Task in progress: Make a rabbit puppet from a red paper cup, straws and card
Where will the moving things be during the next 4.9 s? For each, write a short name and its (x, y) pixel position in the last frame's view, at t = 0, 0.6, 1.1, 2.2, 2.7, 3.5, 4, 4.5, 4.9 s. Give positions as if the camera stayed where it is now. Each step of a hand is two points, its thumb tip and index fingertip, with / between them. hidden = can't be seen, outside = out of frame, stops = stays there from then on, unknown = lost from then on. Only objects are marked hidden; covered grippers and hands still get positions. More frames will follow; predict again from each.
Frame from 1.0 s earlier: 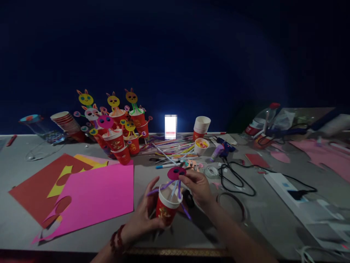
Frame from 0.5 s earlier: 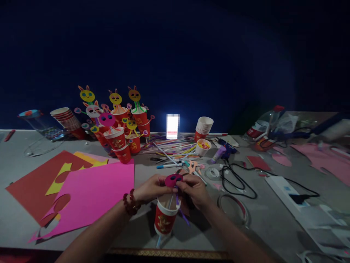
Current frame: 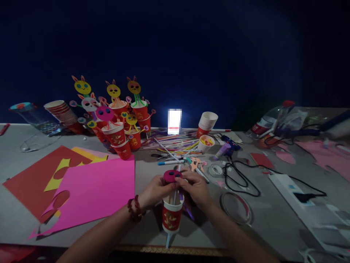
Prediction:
red paper cup with straws: (172, 215) (157, 208) (160, 208) (142, 173) stops
magenta card rabbit head: (172, 176) (183, 163) (176, 181) (184, 173) (174, 169) (178, 187) (181, 194) (177, 195) (183, 196)
large white tape roll: (236, 208) (236, 208) (236, 208) (236, 208) (236, 208) (236, 208) (237, 211) (190, 179) (178, 176)
left hand: (180, 183)/(182, 184) (167, 173)/(171, 176) (171, 173)/(173, 174) (181, 187)/(181, 173) (171, 170)/(175, 174) (175, 188)/(175, 193) (175, 193)/(175, 200) (170, 192)/(174, 196) (174, 194)/(181, 196)
right hand: (177, 179)/(176, 183) (186, 166)/(186, 168) (187, 187)/(180, 181) (186, 176)/(188, 179) (191, 170)/(189, 169) (213, 168)/(213, 169) (220, 197)/(229, 201) (200, 181)/(201, 184) (182, 172)/(186, 176)

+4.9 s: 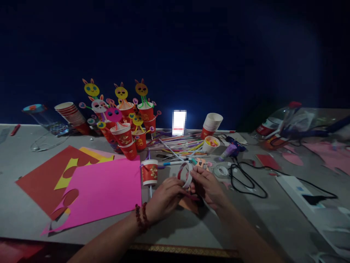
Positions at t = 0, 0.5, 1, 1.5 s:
right hand: (190, 171)/(193, 176) (191, 182)/(189, 173) (190, 184)/(187, 182) (192, 174)/(188, 184)

